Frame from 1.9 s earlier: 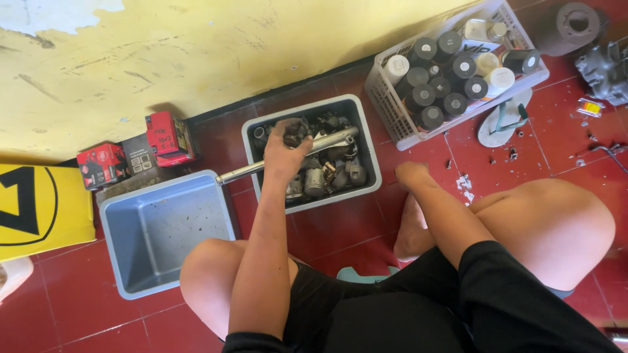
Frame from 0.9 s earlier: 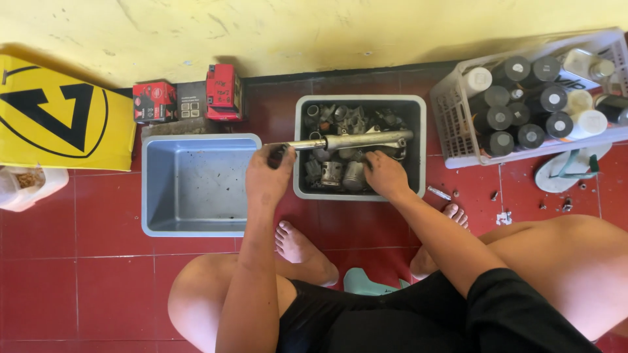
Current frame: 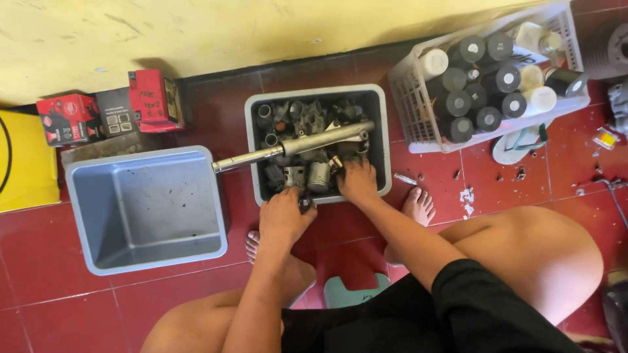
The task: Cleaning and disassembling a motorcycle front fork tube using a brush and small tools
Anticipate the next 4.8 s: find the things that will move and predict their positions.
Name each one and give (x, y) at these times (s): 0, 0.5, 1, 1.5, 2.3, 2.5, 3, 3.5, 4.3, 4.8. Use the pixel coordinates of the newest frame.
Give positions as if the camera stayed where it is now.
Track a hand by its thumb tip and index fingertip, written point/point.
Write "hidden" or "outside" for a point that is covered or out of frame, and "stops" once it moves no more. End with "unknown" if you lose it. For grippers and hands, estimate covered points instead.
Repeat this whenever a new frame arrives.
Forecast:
silver motorcycle front fork leg: (292, 147) (292, 147) (292, 147) (292, 147) (292, 147) (292, 147) (292, 147) (292, 147) (340, 144) (359, 150)
orange-handled paintbrush: hidden hidden (333, 155) (336, 165) (350, 142) (356, 141) (346, 156) (344, 156) (353, 136) (379, 151)
small black ring-shaped part: (304, 203) (321, 191) (298, 189) (296, 189) (295, 185) (307, 178) (313, 178) hidden hidden hidden
left hand: (315, 207)/(299, 197) (330, 199)/(313, 187) (305, 197)/(292, 185) (302, 196)/(289, 180) (302, 193)/(292, 177) (309, 189)/(303, 171) (311, 189)/(310, 171) (296, 170)/(278, 171) (303, 117)/(313, 146) (409, 279)/(381, 122)
right hand: (340, 179)/(347, 166) (348, 153)/(348, 144) (344, 154)/(348, 140) (338, 178)/(345, 160) (348, 157)/(350, 148) (354, 154)/(357, 145) (349, 166)/(350, 157) (349, 167)/(352, 156) (340, 148)/(354, 135) (354, 171)/(377, 161)

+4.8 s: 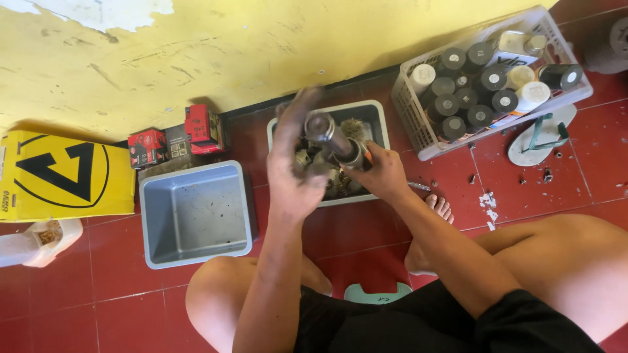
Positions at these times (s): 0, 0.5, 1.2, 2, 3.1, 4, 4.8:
silver motorcycle front fork leg: (351, 155) (328, 174) (315, 188) (323, 187) (319, 188) (323, 193) (313, 187)
orange-handled paintbrush: (364, 150) (352, 185) (334, 173) (373, 134) (388, 137) (355, 185) (338, 179)
left hand: (327, 177)/(316, 91) (350, 196)/(322, 178) (334, 192)/(324, 194) (342, 195)/(330, 194) (335, 196)/(323, 194) (327, 204)/(315, 180) (325, 201)/(309, 187)
right hand: (344, 168)/(363, 159) (332, 223)/(342, 209) (339, 179)/(330, 160) (381, 148)/(372, 131) (390, 149)/(387, 140) (367, 194)/(359, 186) (348, 183)/(342, 176)

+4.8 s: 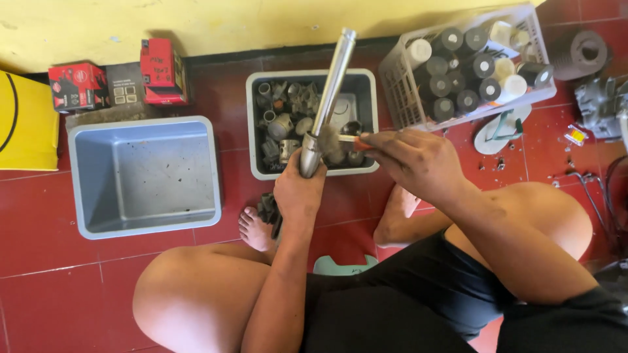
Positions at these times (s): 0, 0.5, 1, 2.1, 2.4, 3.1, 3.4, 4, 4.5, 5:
silver motorcycle front fork leg: (311, 150) (313, 154) (318, 168) (313, 156) (317, 153) (324, 155) (339, 160) (349, 164) (338, 163) (329, 160)
orange-handled paintbrush: (361, 143) (392, 75) (366, 127) (356, 113) (354, 109) (410, 75) (372, 126) (387, 120) (383, 144) (371, 137)
left hand: (322, 166)/(304, 150) (329, 172)/(327, 168) (337, 187)/(343, 175) (331, 165)/(325, 174) (336, 158)/(322, 159) (337, 167)/(321, 164) (358, 173)/(340, 170) (364, 181)/(355, 181) (356, 176)/(349, 185) (348, 171)/(347, 177)
right hand: (372, 149)/(366, 140) (402, 89)/(402, 68) (380, 133)/(378, 128) (364, 120)/(365, 114) (365, 121)/(361, 106) (415, 88)/(423, 68) (349, 149)/(365, 142) (387, 130)/(389, 119) (381, 154)/(393, 157) (362, 145)/(381, 162)

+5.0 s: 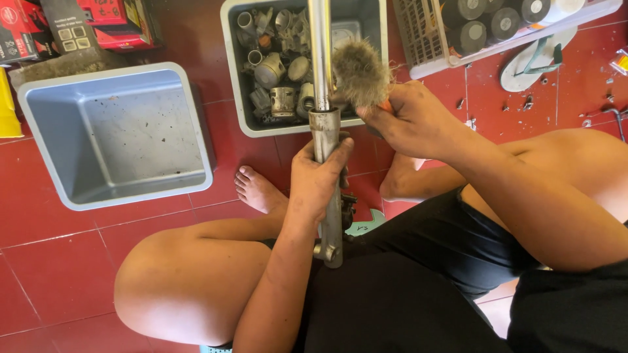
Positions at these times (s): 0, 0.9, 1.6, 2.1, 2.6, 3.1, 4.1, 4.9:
silver motorcycle front fork leg: (325, 126) (322, 125) (325, 125) (325, 119) (323, 125) (322, 126) (339, 130) (342, 124)
orange-handled paintbrush: (379, 98) (375, 102) (372, 108) (372, 85) (366, 97) (390, 96) (406, 78) (402, 87)
left hand: (349, 139)/(348, 145) (346, 137)/(343, 143) (344, 139)/(313, 119) (343, 140)/(318, 127) (342, 140)/(327, 130) (346, 134)/(345, 147) (342, 153)/(327, 122) (319, 145)/(328, 110)
right hand: (366, 109)/(391, 131) (369, 115)/(392, 126) (369, 115)/(369, 102) (386, 95)/(379, 72) (379, 104)/(376, 84) (403, 111)/(397, 87) (438, 94)/(450, 74) (399, 100)/(400, 82)

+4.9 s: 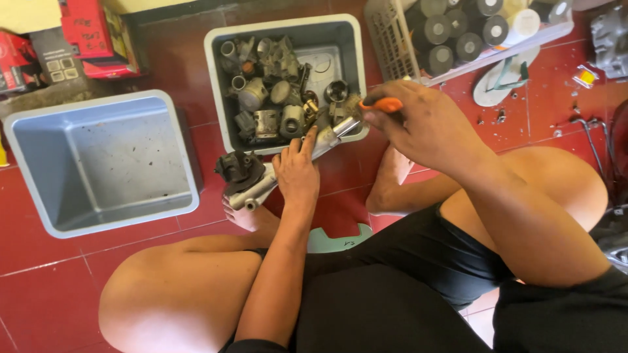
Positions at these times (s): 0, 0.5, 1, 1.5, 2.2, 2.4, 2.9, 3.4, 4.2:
silver motorcycle front fork leg: (325, 140) (329, 140) (324, 143) (325, 142) (313, 138) (308, 138) (308, 143) (324, 149) (312, 140)
orange-handled paintbrush: (373, 106) (352, 111) (353, 108) (361, 91) (335, 120) (361, 89) (365, 66) (352, 102) (376, 81)
left hand: (304, 161)/(312, 127) (315, 164)/(315, 134) (317, 163)/(314, 134) (321, 162)/(314, 136) (323, 155)/(311, 144) (320, 154)/(318, 150) (317, 163)/(335, 155) (333, 172)/(347, 160) (326, 154)/(325, 154)
right hand: (370, 118)/(371, 102) (347, 119)/(348, 110) (340, 122)/(340, 107) (351, 100)/(355, 90) (332, 126)/(324, 114) (345, 99)/(349, 88) (350, 66)/(350, 45) (329, 111)/(330, 109) (351, 84)/(348, 77)

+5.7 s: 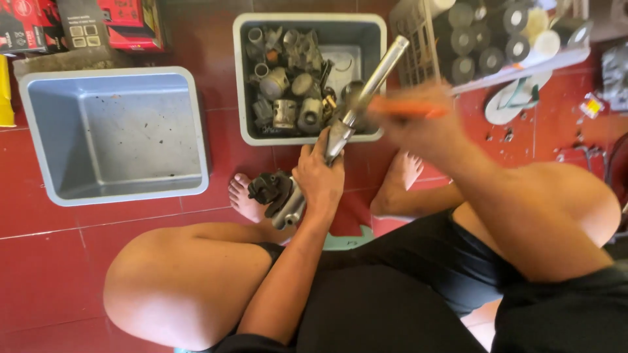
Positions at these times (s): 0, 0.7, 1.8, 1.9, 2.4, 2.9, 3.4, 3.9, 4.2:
silver motorcycle front fork leg: (339, 135) (335, 129) (339, 168) (336, 168) (336, 168) (309, 151) (311, 141) (321, 143) (325, 148)
orange-handled paintbrush: (389, 107) (434, 53) (461, 95) (402, 140) (425, 98) (388, 121) (376, 116) (340, 145) (348, 136)
left hand: (342, 154)/(328, 131) (345, 147)/(324, 126) (362, 179)/(365, 165) (361, 177)/(363, 166) (359, 184)/(366, 174) (327, 151)/(315, 150) (331, 138)/(316, 139) (334, 155)/(318, 148) (339, 158)/(327, 152)
right hand: (372, 112)/(379, 123) (410, 52)/(416, 44) (429, 109)/(430, 108) (376, 149)/(375, 132) (399, 106)/(399, 85) (368, 125)/(360, 115) (351, 129)/(350, 101) (326, 155)/(334, 151) (340, 145)/(333, 130)

